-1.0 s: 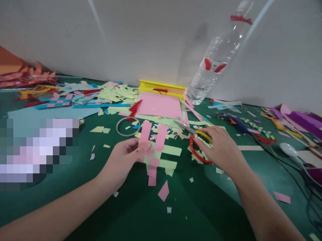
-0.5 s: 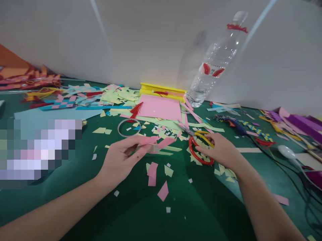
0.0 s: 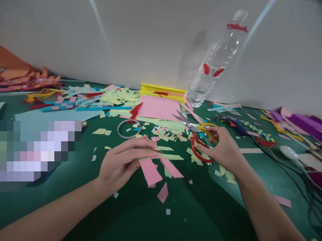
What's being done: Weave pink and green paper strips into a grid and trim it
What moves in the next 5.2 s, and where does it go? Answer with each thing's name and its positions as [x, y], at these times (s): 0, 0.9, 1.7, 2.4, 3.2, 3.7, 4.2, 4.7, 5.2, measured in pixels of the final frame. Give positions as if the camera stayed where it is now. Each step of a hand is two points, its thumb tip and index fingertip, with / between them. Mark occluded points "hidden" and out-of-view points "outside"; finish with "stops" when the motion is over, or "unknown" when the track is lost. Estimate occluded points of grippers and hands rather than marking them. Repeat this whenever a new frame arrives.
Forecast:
pink and green woven paper grid: [155, 159] [153, 144] [151, 150] [151, 145] [150, 145] [146, 139] [148, 140] [149, 136] [153, 140]
red and yellow handled scissors: [197, 133] [198, 134] [195, 135] [190, 139] [187, 151] [192, 140] [193, 138] [194, 135] [196, 138]
left hand: [145, 156]/[161, 155] [148, 147]/[150, 142] [146, 151]/[146, 136] [148, 141]/[142, 130] [143, 141]/[140, 139] [140, 140]/[140, 139] [141, 141]/[136, 133] [145, 143]/[139, 128] [149, 147]/[145, 131]
right hand: [196, 143]/[205, 130] [193, 142]/[201, 129] [192, 146]/[198, 130] [190, 151]/[193, 133] [190, 153]/[194, 142] [194, 145]/[198, 133] [195, 144]/[201, 132] [193, 143]/[200, 130] [197, 140]/[199, 132]

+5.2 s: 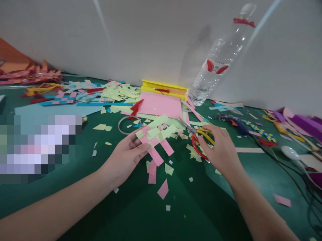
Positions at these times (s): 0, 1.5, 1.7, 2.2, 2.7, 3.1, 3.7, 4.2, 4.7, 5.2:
pink and green woven paper grid: [153, 137] [157, 144] [159, 144] [160, 144] [159, 148] [159, 149] [157, 146] [156, 143] [150, 137] [149, 138]
red and yellow handled scissors: [197, 136] [199, 136] [199, 136] [199, 136] [199, 136] [199, 136] [197, 137] [197, 137] [202, 127] [189, 141]
left hand: [150, 144]/[146, 128] [152, 145]/[157, 144] [151, 146]/[156, 144] [151, 145]/[155, 147] [155, 147]/[155, 154] [155, 146]/[153, 154] [150, 139]/[153, 141] [146, 132]/[147, 140] [139, 130]/[144, 132] [139, 130]/[143, 133]
right hand: [198, 138]/[201, 130] [166, 147]/[163, 146] [169, 145]/[165, 144] [169, 145]/[165, 144] [168, 147]/[163, 146] [167, 147]/[164, 146] [195, 133]/[195, 127] [196, 140]/[202, 133] [200, 137]/[209, 125] [191, 150]/[193, 132]

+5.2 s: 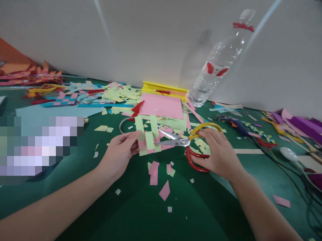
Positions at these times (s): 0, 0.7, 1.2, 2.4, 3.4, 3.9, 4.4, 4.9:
pink and green woven paper grid: [150, 139] [160, 152] [162, 155] [160, 155] [156, 147] [154, 144] [157, 149] [157, 152]
red and yellow handled scissors: [190, 143] [189, 145] [188, 145] [188, 145] [213, 131] [207, 132] [185, 147] [184, 149]
left hand: [141, 131]/[145, 134] [153, 140]/[156, 143] [153, 140]/[157, 145] [153, 141]/[151, 147] unknown
right hand: [193, 151]/[195, 134] [191, 152]/[194, 137] [190, 153]/[193, 138] [193, 151]/[192, 138] [221, 123]/[200, 139] [201, 136]/[195, 135] [188, 158]/[189, 139] [186, 158]/[188, 140]

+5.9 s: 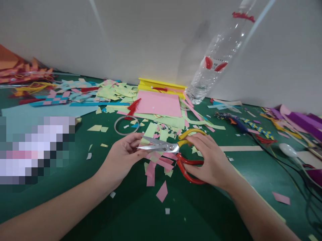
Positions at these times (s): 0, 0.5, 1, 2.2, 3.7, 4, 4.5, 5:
pink and green woven paper grid: [155, 152] [156, 151] [149, 145] [152, 147] [154, 149] [152, 147] [150, 146] [148, 145]
red and yellow handled scissors: [180, 149] [180, 148] [186, 144] [181, 145] [180, 147] [182, 145] stops
left hand: [151, 149]/[149, 138] [152, 146]/[149, 137] [148, 142]/[144, 138] [148, 143]/[145, 136] [150, 145]/[148, 138] [149, 143]/[146, 138] [146, 141]/[143, 136] [146, 140]/[143, 135]
right hand: [184, 159]/[183, 140] [187, 157]/[183, 141] [188, 157]/[189, 137] [188, 153]/[186, 138] [186, 156]/[185, 140] [189, 155]/[187, 138] stops

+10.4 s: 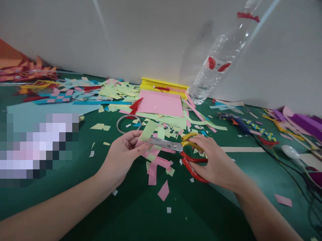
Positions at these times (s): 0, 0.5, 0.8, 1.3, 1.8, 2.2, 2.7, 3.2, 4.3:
pink and green woven paper grid: [154, 149] [157, 151] [158, 153] stops
left hand: [152, 142]/[149, 135] [153, 148]/[149, 136] [154, 151]/[149, 139] [154, 149]/[149, 139] [156, 147]/[150, 138] [155, 149]/[150, 138] [156, 154]/[151, 143] [155, 155]/[151, 144] [156, 151]/[151, 141]
right hand: [189, 160]/[186, 142] [186, 163]/[184, 144] [185, 166]/[183, 146] [185, 166]/[183, 146] [186, 166]/[183, 149] [185, 166]/[182, 147] [183, 168]/[181, 145] stops

